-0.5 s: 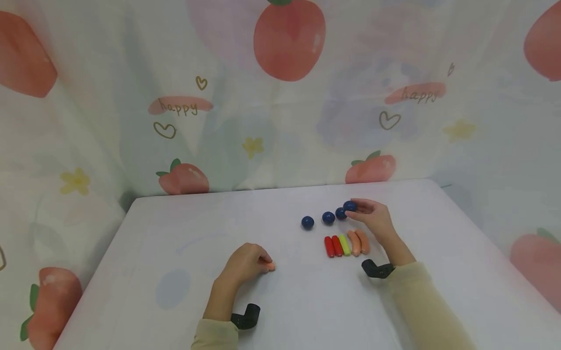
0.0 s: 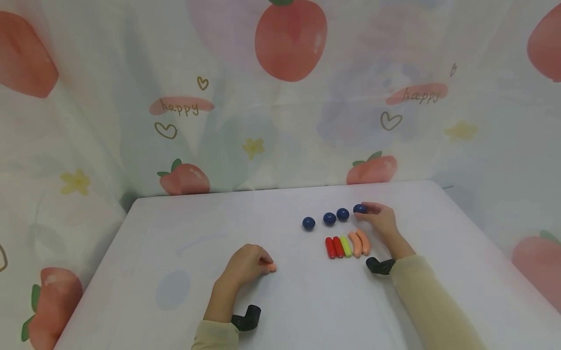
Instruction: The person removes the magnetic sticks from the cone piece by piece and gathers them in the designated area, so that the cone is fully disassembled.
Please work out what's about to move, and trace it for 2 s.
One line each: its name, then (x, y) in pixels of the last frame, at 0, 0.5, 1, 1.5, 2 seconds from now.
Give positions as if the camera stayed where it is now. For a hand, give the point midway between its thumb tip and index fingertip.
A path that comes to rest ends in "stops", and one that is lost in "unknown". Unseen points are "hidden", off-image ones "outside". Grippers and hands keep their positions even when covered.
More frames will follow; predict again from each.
peach magnetic stick: (271, 267) (271, 267) (271, 267) (277, 268) (299, 281)
left hand: (284, 266) (284, 265) (284, 265) (290, 266) (311, 280)
right hand: (368, 208) (364, 212) (363, 212) (367, 212) (378, 216)

